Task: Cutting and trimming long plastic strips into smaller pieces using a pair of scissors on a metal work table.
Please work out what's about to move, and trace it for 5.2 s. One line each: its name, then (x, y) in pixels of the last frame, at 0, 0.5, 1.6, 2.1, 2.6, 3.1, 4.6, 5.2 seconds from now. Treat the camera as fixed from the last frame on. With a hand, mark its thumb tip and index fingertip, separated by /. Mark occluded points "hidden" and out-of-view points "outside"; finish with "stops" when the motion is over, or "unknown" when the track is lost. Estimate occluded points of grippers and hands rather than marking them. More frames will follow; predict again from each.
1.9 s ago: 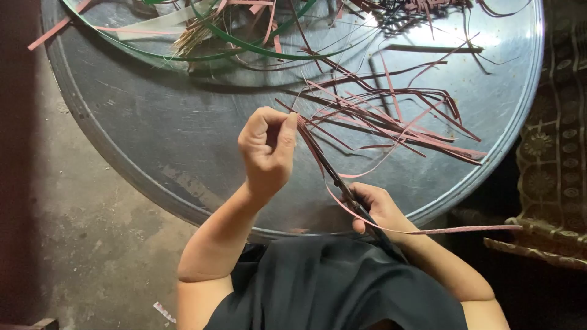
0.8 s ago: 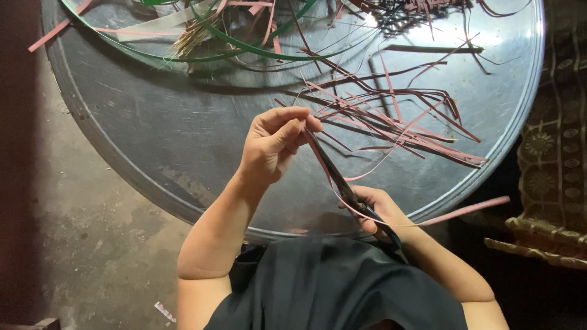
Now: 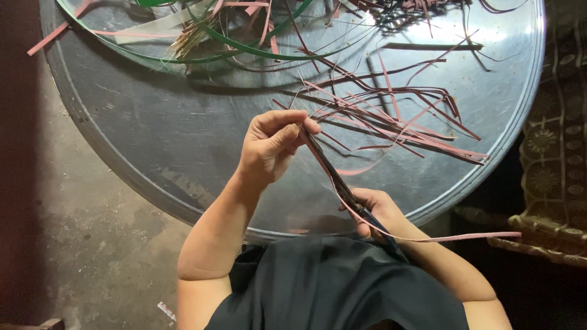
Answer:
black scissors: (349, 197) (349, 196) (349, 186) (382, 158) (466, 169) (528, 174) (405, 165) (395, 166)
thin pink plastic strip: (369, 224) (369, 222) (386, 229) (402, 143) (370, 62) (409, 142) hidden hidden
wide pink plastic strip: (272, 39) (272, 39) (272, 39) (272, 39) hidden hidden (273, 41) (250, 135)
left hand: (294, 129)/(301, 112) (301, 133)/(309, 118) (306, 117)/(312, 108) (306, 102)/(304, 91) (304, 14)/outside (321, 48)/(316, 37) (271, 81)/(275, 70) (279, 225)/(280, 220)
right hand: (361, 231)/(349, 212) (367, 231)/(347, 213) (354, 213)/(343, 198) (404, 183)/(365, 190) (486, 203)/(427, 185) (546, 212)/(481, 182) (401, 202)/(375, 188) (389, 204)/(366, 189)

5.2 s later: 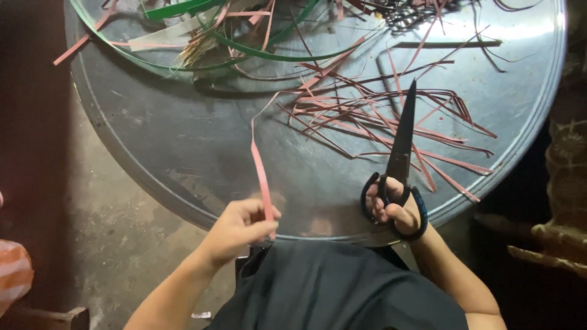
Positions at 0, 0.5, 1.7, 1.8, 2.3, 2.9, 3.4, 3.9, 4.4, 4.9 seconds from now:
black scissors: (398, 170) (349, 202) (361, 203) (360, 203) (361, 201) (365, 195) (360, 196) (361, 198) (362, 198) (357, 200)
wide pink plastic strip: (254, 138) (185, 77) (300, 74) (292, 74) (295, 74) (299, 76) (281, 83) (285, 85) (277, 84) (274, 86)
left hand: (277, 227)/(280, 221) (257, 127)/(267, 115) (326, 139)/(319, 135) (326, 137)/(319, 136) (328, 140)/(324, 138) (329, 133)/(328, 134) (313, 121)/(312, 127) (312, 122)/(312, 130) (304, 115)/(302, 119) (297, 113)/(293, 119)
right hand: (391, 209)/(369, 192) (342, 233)/(337, 199) (368, 249)/(348, 199) (369, 250)/(348, 199) (369, 251)/(347, 196) (372, 238)/(360, 202) (370, 243)/(360, 209) (367, 236)/(362, 211) (365, 233)/(363, 210) (368, 247)/(356, 213)

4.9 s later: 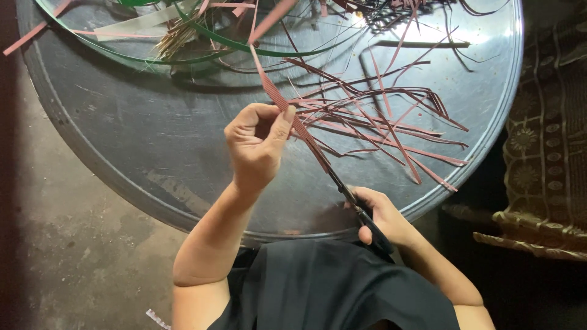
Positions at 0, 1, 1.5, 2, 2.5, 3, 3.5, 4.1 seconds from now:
wide pink plastic strip: (267, 82) (279, 84) (273, 81) (295, 52) (305, 50) (315, 61) (325, 71) (317, 63)
left hand: (292, 110)/(287, 116) (301, 117)/(298, 124) (305, 114)/(301, 122) (282, 103)/(276, 105) (286, 110)/(281, 112) (289, 108)/(284, 113) (298, 112)/(294, 117) (297, 113)/(295, 119)
right hand: (364, 242)/(347, 209) (359, 229)/(349, 207) (356, 230)/(352, 207) (358, 236)/(345, 207) (362, 233)/(344, 208) (359, 226)/(350, 209) (359, 236)/(342, 203) (353, 223)/(344, 205)

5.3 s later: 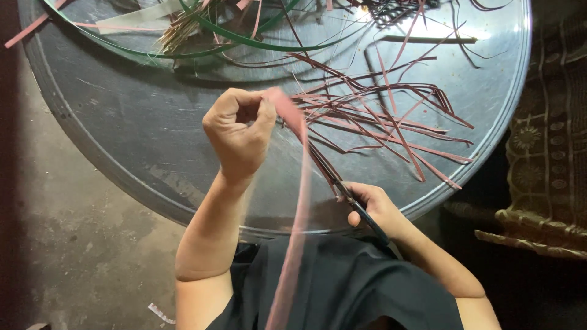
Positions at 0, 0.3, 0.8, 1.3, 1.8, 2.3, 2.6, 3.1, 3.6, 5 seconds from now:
black scissors: (349, 196) (349, 198) (347, 197) (347, 196) (346, 193) (310, 191) (304, 191) (344, 190) (350, 192) (346, 186)
wide pink plastic strip: (292, 112) (304, 96) (312, 99) (316, 91) (254, 90) (171, 129) (164, 124) (285, 104) (288, 110) (245, 69)
left hand: (265, 98)/(265, 100) (275, 100)/(277, 104) (284, 100)/(282, 106) (280, 99)/(280, 106) (276, 85)/(277, 96) (203, 121)/(201, 133) (197, 122)/(192, 133) (283, 98)/(279, 104) (296, 97)/(292, 101) (275, 87)/(274, 92)
right hand: (348, 220)/(340, 204) (355, 224)/(340, 202) (354, 224)/(336, 202) (352, 219)/(342, 203) (345, 215)/(347, 205) (316, 220)/(306, 198) (307, 223)/(304, 198) (355, 218)/(334, 192) (363, 220)/(345, 200) (347, 211)/(340, 195)

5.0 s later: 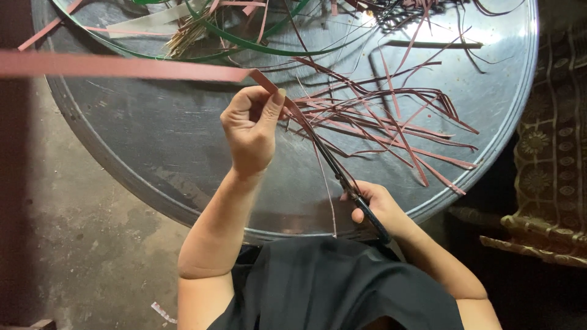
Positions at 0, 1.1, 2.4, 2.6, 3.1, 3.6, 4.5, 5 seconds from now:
black scissors: (351, 191) (359, 195) stops
wide pink plastic strip: (252, 74) (269, 70) (276, 73) (277, 74) (282, 81) (277, 99) (289, 98) (287, 100)
left hand: (282, 91)/(280, 97) (301, 103)/(299, 107) (309, 106)/(306, 111) (309, 106)/(305, 111) (310, 106)/(307, 109) (295, 102)/(290, 108) (303, 108)/(297, 113) (298, 108)/(295, 114)
right hand: (352, 216)/(345, 200) (361, 225)/(357, 207) (364, 225)/(357, 200) (360, 221)/(361, 203) (362, 217)/(366, 199) (361, 228)/(357, 202) (366, 228)/(359, 202) (361, 223)/(358, 201)

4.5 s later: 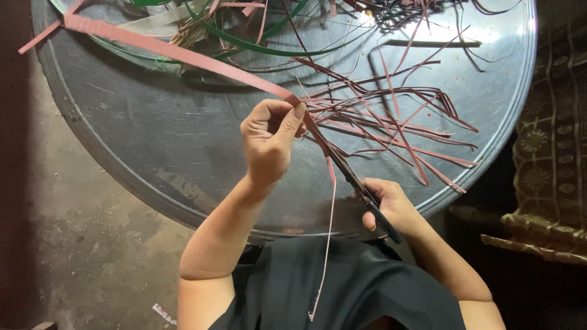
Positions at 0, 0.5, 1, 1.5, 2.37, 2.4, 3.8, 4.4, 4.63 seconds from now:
wide pink plastic strip: (289, 97) (287, 99) (275, 109) (283, 109) (281, 107) (281, 107) (303, 122) (313, 126) (311, 126)
left hand: (303, 107)/(297, 112) (298, 107)/(295, 113) (272, 101)/(273, 96) (296, 110)/(291, 108) (292, 105)/(291, 103) (292, 104)/(291, 103) (303, 105)/(301, 105) (311, 108)/(311, 109) (310, 108)/(311, 112)

